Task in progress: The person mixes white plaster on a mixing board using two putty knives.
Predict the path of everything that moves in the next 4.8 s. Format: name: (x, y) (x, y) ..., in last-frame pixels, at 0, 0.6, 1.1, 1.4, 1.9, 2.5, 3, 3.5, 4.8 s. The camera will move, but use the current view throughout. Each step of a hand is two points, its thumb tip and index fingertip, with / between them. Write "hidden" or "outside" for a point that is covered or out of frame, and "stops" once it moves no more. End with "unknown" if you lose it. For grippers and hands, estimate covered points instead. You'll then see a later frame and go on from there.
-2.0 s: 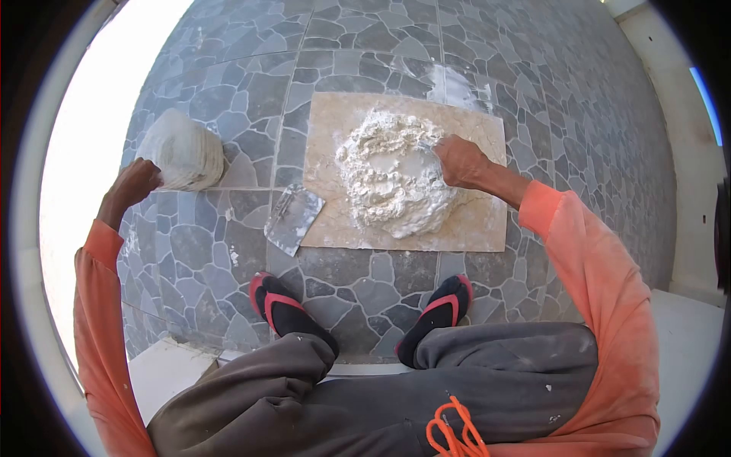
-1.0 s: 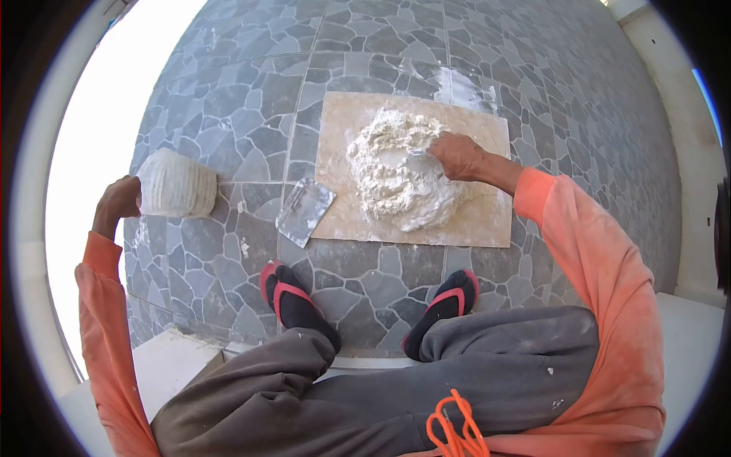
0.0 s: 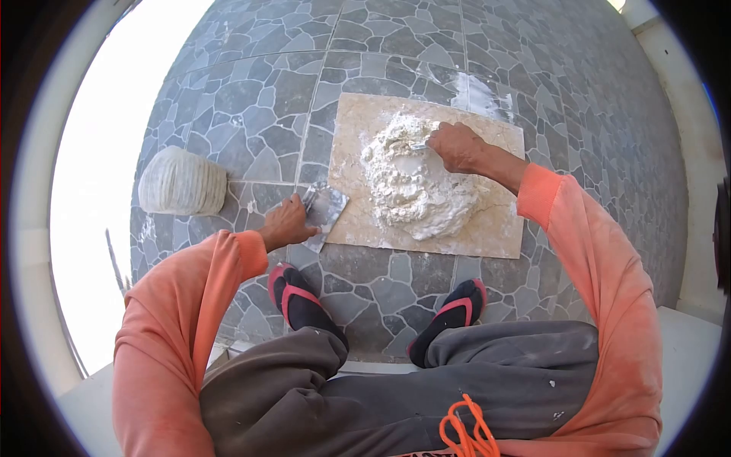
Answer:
wide metal putty knife: (323, 213) (324, 212) (323, 214) (323, 215) (316, 211) (320, 170) (329, 172) (359, 165) (426, 156)
smaller shiny metal putty knife: (420, 146) (418, 132) (419, 158) (398, 163) (445, 182) (453, 148) (453, 162) (457, 189) (475, 184)
left hand: (318, 233)/(294, 206) (325, 232)/(298, 200) (317, 228)/(295, 192) (316, 229)/(293, 194) (311, 222)/(299, 215) (310, 180)/(294, 176) (320, 179)/(309, 175) (356, 171)/(347, 170) (425, 161)/(407, 162)
right hand: (448, 153)/(441, 150) (444, 134)/(434, 130) (445, 144)/(434, 149) (419, 156)/(410, 162) (473, 170)/(463, 173) (472, 150)/(463, 147) (471, 163)/(466, 161) (480, 185)/(470, 184) (478, 174)/(473, 174)

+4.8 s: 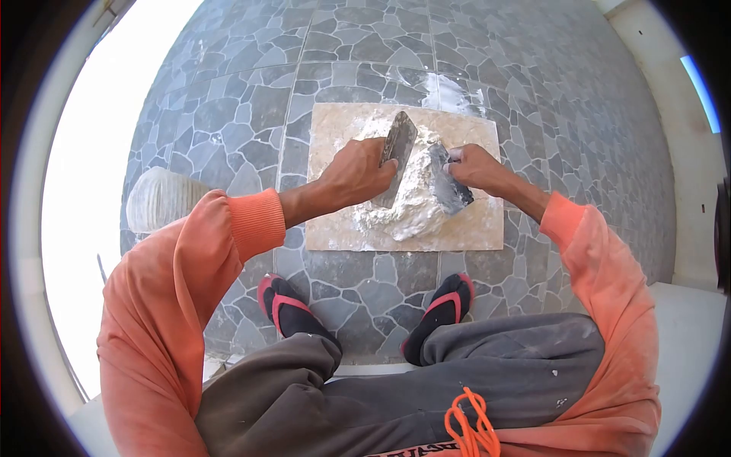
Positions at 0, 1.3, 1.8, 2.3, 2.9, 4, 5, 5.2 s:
wide metal putty knife: (395, 157) (428, 174) (415, 171) (444, 178) (435, 185) (449, 176) (417, 165) (436, 177)
smaller shiny metal putty knife: (449, 179) (454, 260) (424, 247) (428, 227) (441, 200) (455, 190) (419, 220) (421, 208)
left hand: (394, 161)/(378, 165) (407, 170)/(413, 165) (387, 173)/(389, 165) (423, 190)/(417, 183) (419, 178)/(414, 174) (441, 177)/(428, 177) (408, 171)/(396, 166) (417, 189)/(408, 185)
right hand: (451, 170)/(445, 170) (465, 263)/(465, 255) (433, 248)/(434, 235) (440, 227)/(439, 214) (445, 197)/(441, 188) (458, 183)/(452, 176) (428, 219)/(427, 209) (428, 204)/(426, 193)

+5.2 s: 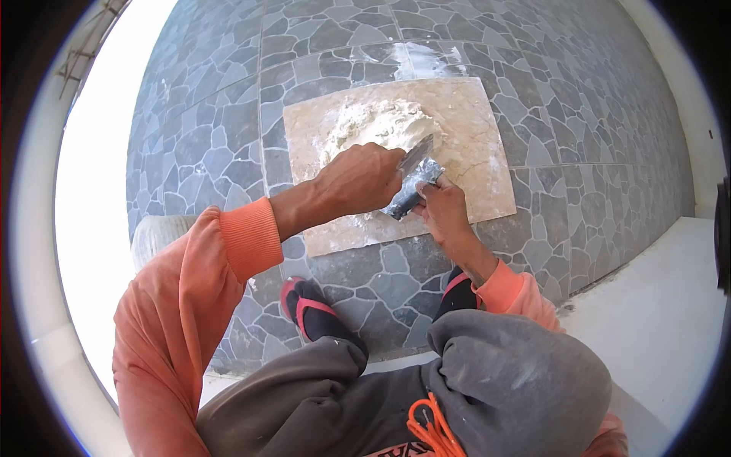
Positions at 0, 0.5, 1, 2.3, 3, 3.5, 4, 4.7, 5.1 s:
wide metal putty knife: (415, 155) (396, 143) (374, 142) (385, 133) (416, 145) (399, 136) (380, 126) (359, 122) (314, 127)
smaller shiny metal putty knife: (412, 190) (436, 207) (371, 221) (447, 173) (427, 162) (489, 154) (439, 141) (448, 118) (442, 99)
left hand: (396, 174)/(386, 171) (377, 157)/(372, 152) (360, 151)/(352, 147) (376, 138)/(364, 139) (409, 151)/(394, 152) (385, 136)/(370, 139) (375, 124)/(362, 131) (355, 129)/(345, 133) (305, 126)/(301, 134)
right hand: (418, 184)/(414, 172) (449, 207)/(445, 197) (383, 219)/(383, 209) (458, 172)/(454, 163) (424, 156)/(417, 147) (497, 149)/(493, 141) (448, 133)/(438, 124) (461, 109)/(450, 105) (449, 87)/(443, 87)

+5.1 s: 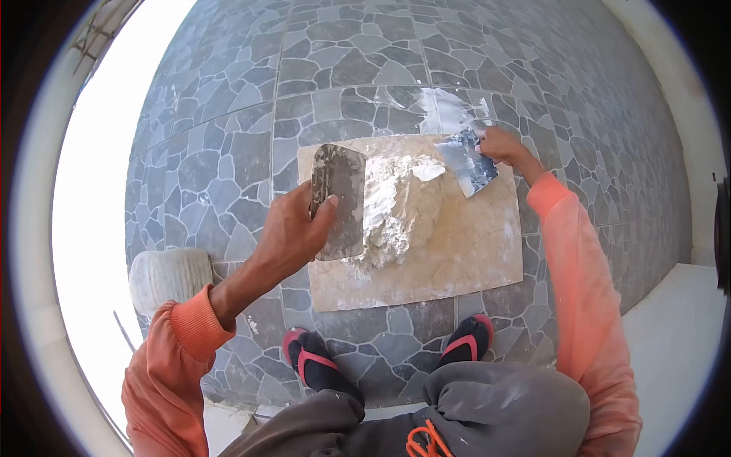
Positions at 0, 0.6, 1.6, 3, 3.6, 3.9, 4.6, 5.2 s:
wide metal putty knife: (339, 202) (300, 244) (278, 285) (258, 306) (276, 298) (294, 285) (276, 300) (301, 282)
smaller shiny metal putty knife: (467, 161) (423, 165) (356, 159) (317, 193) (366, 209) (401, 198) (395, 152) (406, 200)
left hand: (331, 203)/(324, 206) (289, 247)/(291, 249) (268, 293)/(274, 288) (247, 314)/(253, 306) (265, 306)/(271, 302) (282, 293)/(289, 287) (268, 307)/(274, 302) (289, 289)/(294, 284)
right hand: (477, 149)/(469, 147) (442, 169)/(433, 167) (353, 147)/(345, 152) (313, 183)/(303, 190) (397, 196)/(380, 211) (428, 193)/(412, 200) (389, 136)/(384, 142) (439, 203)/(421, 206)

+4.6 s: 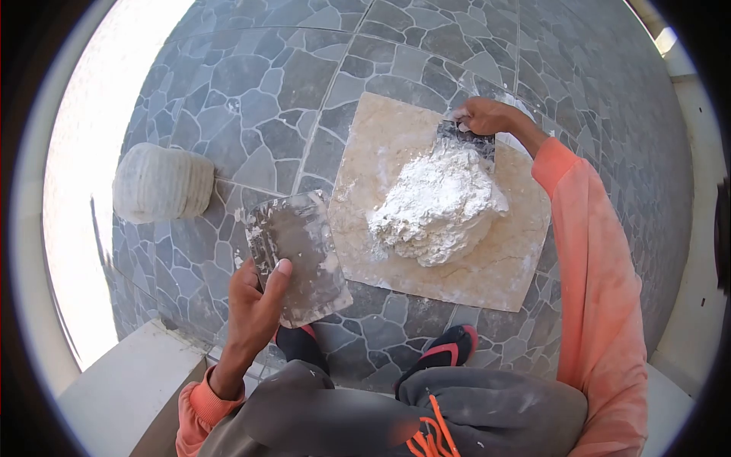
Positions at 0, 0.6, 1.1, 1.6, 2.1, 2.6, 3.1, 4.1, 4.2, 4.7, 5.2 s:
wide metal putty knife: (297, 258) (341, 250) (334, 249) (300, 261) (321, 262) (299, 263) (251, 293) (296, 272) (290, 275) (260, 292) (298, 278)
smaller shiny metal putty knife: (465, 143) (469, 199) (475, 122) (410, 164) (431, 200) (442, 192) (333, 235) (449, 206) (427, 166) (373, 199) (444, 218)
left hand: (285, 265)/(291, 259) (326, 256)/(328, 248) (318, 255)/(321, 250) (288, 268)/(291, 262) (305, 270)/(307, 263) (284, 269)/(291, 260) (237, 304)/(244, 289) (281, 279)/(289, 270) (274, 280)/(284, 269) (244, 303)/(252, 291) (281, 283)/(290, 276)
right hand: (467, 125)/(458, 128) (499, 217)/(481, 212) (491, 110)/(475, 99) (408, 149)/(397, 155) (471, 205)/(460, 204) (479, 176)/(464, 177) (335, 217)/(329, 220) (492, 186)/(463, 186) (460, 147)/(432, 145) (380, 178)/(370, 182) (469, 231)/(461, 232)

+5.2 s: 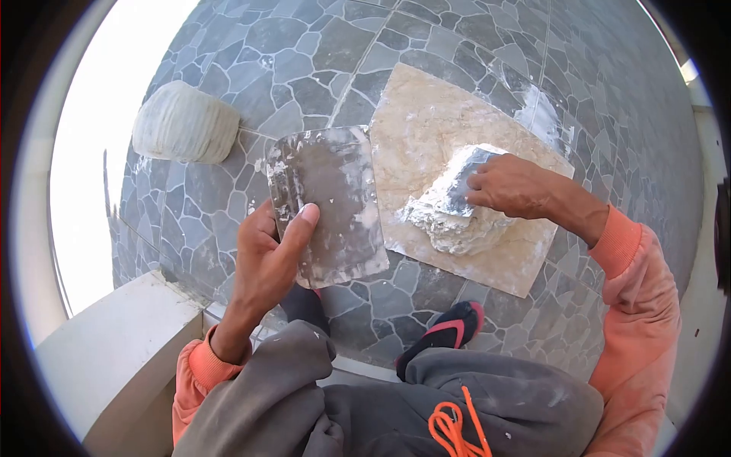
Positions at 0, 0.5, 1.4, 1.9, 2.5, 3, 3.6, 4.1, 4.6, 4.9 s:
wide metal putty knife: (327, 206) (303, 195) (304, 213) (339, 207) (513, 167) (569, 234) (553, 235) (538, 219) (519, 228) (506, 212)
smaller shiny metal putty knife: (468, 181) (458, 157) (408, 187) (472, 205) (548, 210) (555, 231) (541, 253) (538, 258) (579, 272) (563, 286)
left hand: (310, 206)/(318, 205) (282, 197)/(292, 191) (283, 217)/(292, 209) (322, 207)/(326, 204) (515, 167)/(493, 155) (557, 240)/(549, 226) (546, 236)/(537, 224) (537, 214)/(527, 200) (486, 205)/(501, 209) (470, 193)/(489, 198)
right hand: (491, 196)/(484, 196) (489, 145)/(465, 136) (389, 227)/(388, 224) (492, 227)/(489, 227) (563, 219)/(563, 204) (553, 237)/(548, 234) (547, 261)/(547, 253) (545, 272)/(545, 275) (590, 304)/(597, 286) (575, 320)/(580, 304)

